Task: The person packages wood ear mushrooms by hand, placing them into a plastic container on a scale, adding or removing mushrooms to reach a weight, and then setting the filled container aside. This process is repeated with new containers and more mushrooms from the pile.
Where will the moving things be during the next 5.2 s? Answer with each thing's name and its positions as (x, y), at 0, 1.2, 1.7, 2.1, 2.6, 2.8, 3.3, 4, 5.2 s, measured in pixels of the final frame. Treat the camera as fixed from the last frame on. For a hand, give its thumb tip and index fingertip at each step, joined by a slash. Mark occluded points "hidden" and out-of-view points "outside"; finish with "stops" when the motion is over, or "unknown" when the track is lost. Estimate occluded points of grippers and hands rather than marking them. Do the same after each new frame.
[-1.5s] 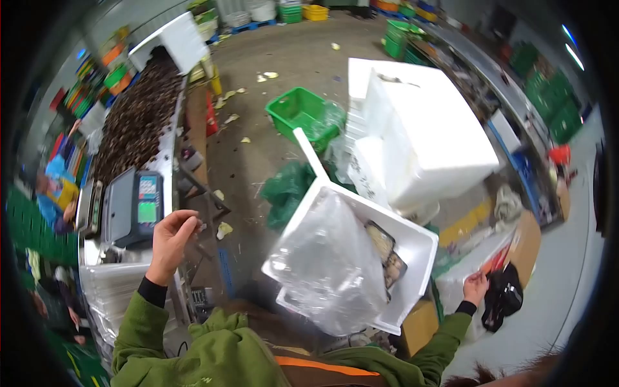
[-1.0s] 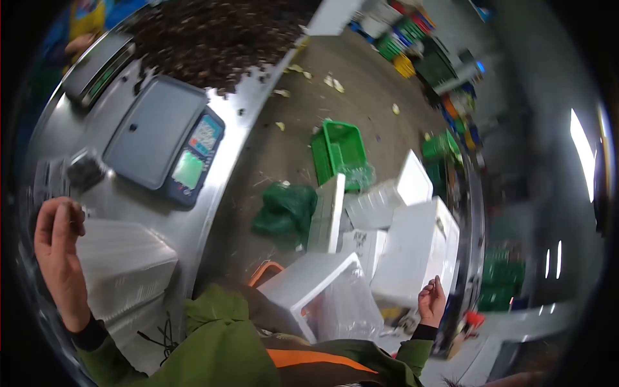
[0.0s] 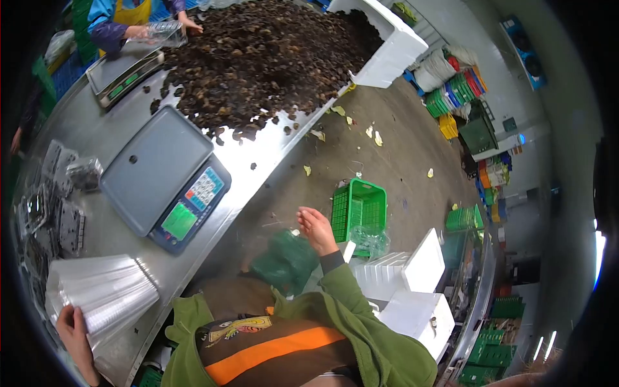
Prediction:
clear plastic clamshell container: hidden hidden (167, 160) (172, 153) (170, 149) (170, 145) (170, 149) (173, 148) hidden
handful of wood ear mushrooms: hidden hidden (227, 99) (236, 88) (162, 141) (166, 137) (166, 142) (172, 144) hidden
left hand: (73, 309)/(71, 306) (100, 163)/(100, 150) (181, 170)/(178, 154) (181, 160)/(139, 138) (179, 146)/(141, 129) (180, 140)/(140, 124) (120, 191)/(98, 201) (156, 160)/(154, 161) (81, 331)/(76, 329)
right hand: (302, 212)/(298, 209) (219, 100)/(223, 69) (223, 103)/(223, 94) (231, 98)/(230, 81) (167, 140)/(151, 121) (169, 123)/(160, 117) (193, 88)/(194, 82) (175, 105)/(171, 108) (165, 135)/(162, 135)

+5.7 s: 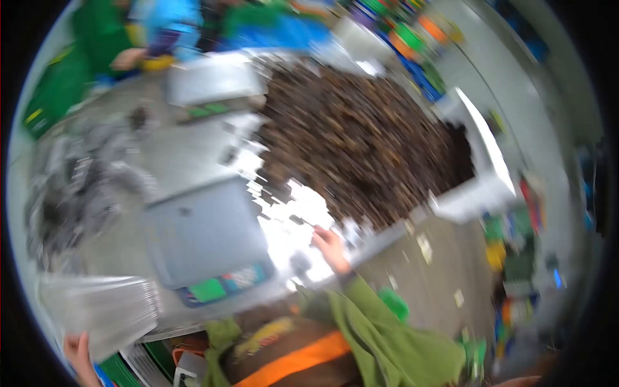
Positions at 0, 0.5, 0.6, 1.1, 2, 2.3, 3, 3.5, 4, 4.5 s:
clear plastic clamshell container: hidden hidden (140, 233) (226, 229) (222, 229) (220, 226) (217, 235) stops
handful of wood ear mushrooms: hidden hidden hidden (281, 174) (216, 229) (218, 228) (219, 233) (219, 233) (217, 235) (222, 228)
left hand: (80, 334)/(79, 340) (127, 269)/(120, 274) (157, 268)/(155, 261) (227, 255)/(228, 248) (241, 251)/(198, 218) (233, 242)/(196, 215) (171, 259)/(136, 246) (151, 261)/(131, 254) (161, 258)/(151, 248) (146, 269)/(132, 261)
right hand: (312, 237)/(311, 236) (291, 232)/(327, 211) (282, 224)/(314, 198) (279, 187)/(277, 168) (224, 244)/(215, 221) (227, 223)/(222, 215) (285, 184)/(286, 177) (203, 201)/(205, 192) (226, 247)/(227, 231) (244, 168)/(253, 152)

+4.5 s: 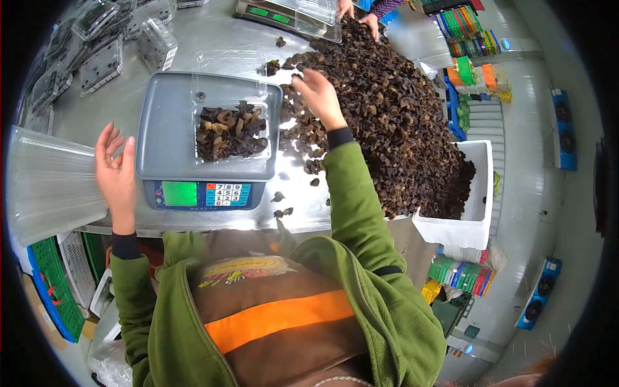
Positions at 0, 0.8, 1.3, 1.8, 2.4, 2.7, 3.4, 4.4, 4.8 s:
clear plastic clamshell container: (231, 131) (233, 133) (207, 118) hidden hidden hidden hidden hidden hidden
clear plastic clamshell container: hidden hidden hidden hidden hidden hidden (222, 133) (242, 130) (242, 128)
handful of wood ear mushrooms: (231, 132) (231, 134) (208, 119) hidden hidden hidden hidden hidden hidden
left hand: (127, 141)/(113, 126) (198, 163)/(196, 159) (188, 149)/(191, 152) unknown
right hand: (293, 81)/(305, 72) (277, 153)/(281, 144) (262, 137)/(264, 132) (232, 125)/(234, 113) (300, 171)/(299, 165) unknown

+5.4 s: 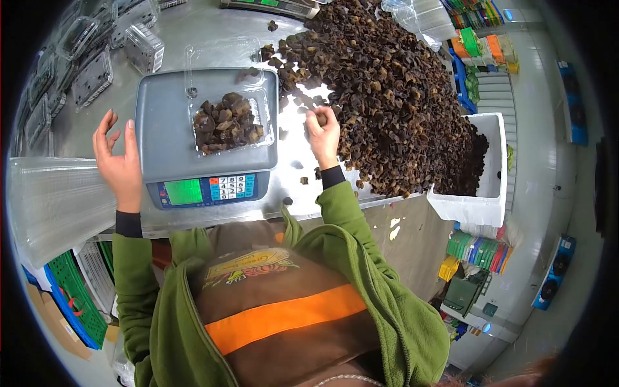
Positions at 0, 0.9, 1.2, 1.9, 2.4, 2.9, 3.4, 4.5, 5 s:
handful of wood ear mushrooms: (226, 123) (226, 123) (226, 123) (226, 123) (226, 123) (234, 121) (238, 118) hidden hidden
small dark mushroom scrap: (192, 93) (192, 93) (192, 93) (192, 93) (192, 93) (192, 93) (192, 93) (204, 101) hidden
left hand: (130, 123)/(111, 109) (129, 120)/(124, 111) (149, 120)/(140, 111) (193, 87)/(181, 75) (174, 38)/(187, 50) (198, 138)/(197, 116) (208, 152)/(212, 157) (30, 235)/(27, 227) unknown
right hand: (308, 115)/(310, 114) (317, 113)/(320, 113) (328, 146)/(342, 137) (286, 131)/(291, 119) (261, 115)/(269, 96) (291, 116)/(281, 109) (281, 136)/(281, 131) (205, 105)/(205, 101) unknown

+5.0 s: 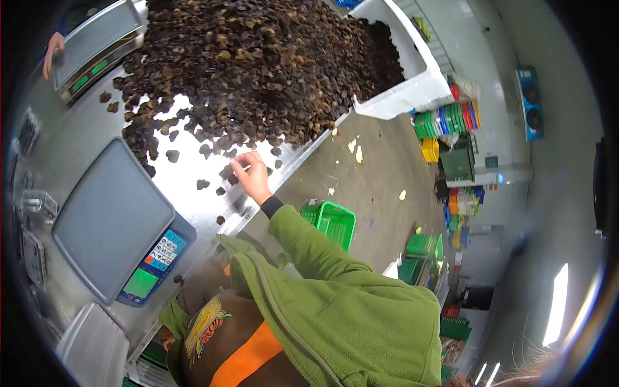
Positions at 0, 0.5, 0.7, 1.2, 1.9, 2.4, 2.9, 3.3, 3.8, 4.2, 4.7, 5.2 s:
clear plastic clamshell container: hidden hidden (79, 231) (131, 209) (113, 214) (118, 218) (122, 216) (122, 216) (121, 215) (118, 217) (122, 215) hidden
handful of wood ear mushrooms: hidden hidden hidden (212, 113) (112, 220) (118, 220) (120, 218) (120, 218) (114, 222) (117, 220) (117, 216) hidden

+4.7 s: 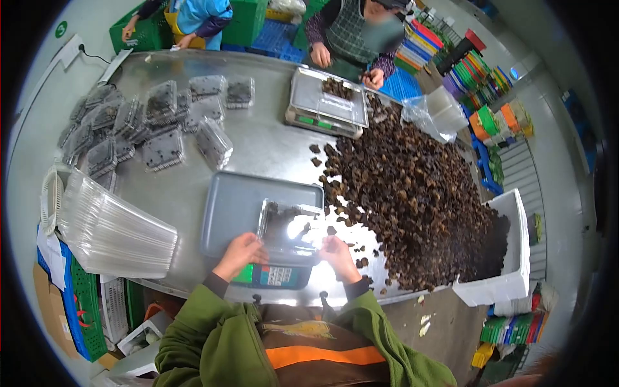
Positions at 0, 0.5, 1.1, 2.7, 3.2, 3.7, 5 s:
clear plastic clamshell container: (290, 230) (162, 132) (162, 91) hidden hidden hidden hidden
clear plastic clamshell container: hidden hidden hidden hidden hidden (290, 184) (291, 230)
handful of wood ear mushrooms: (288, 227) (163, 132) (162, 91) hidden hidden hidden hidden
handful of wood ear mushrooms: hidden hidden hidden hidden hidden (387, 240) (293, 231)
left hand: (259, 240)/(259, 242) (168, 158)/(170, 158) (167, 112)/(164, 109) unknown
right hand: (317, 251)/(320, 240) (295, 211)/(294, 202) (321, 230)/(319, 226) unknown

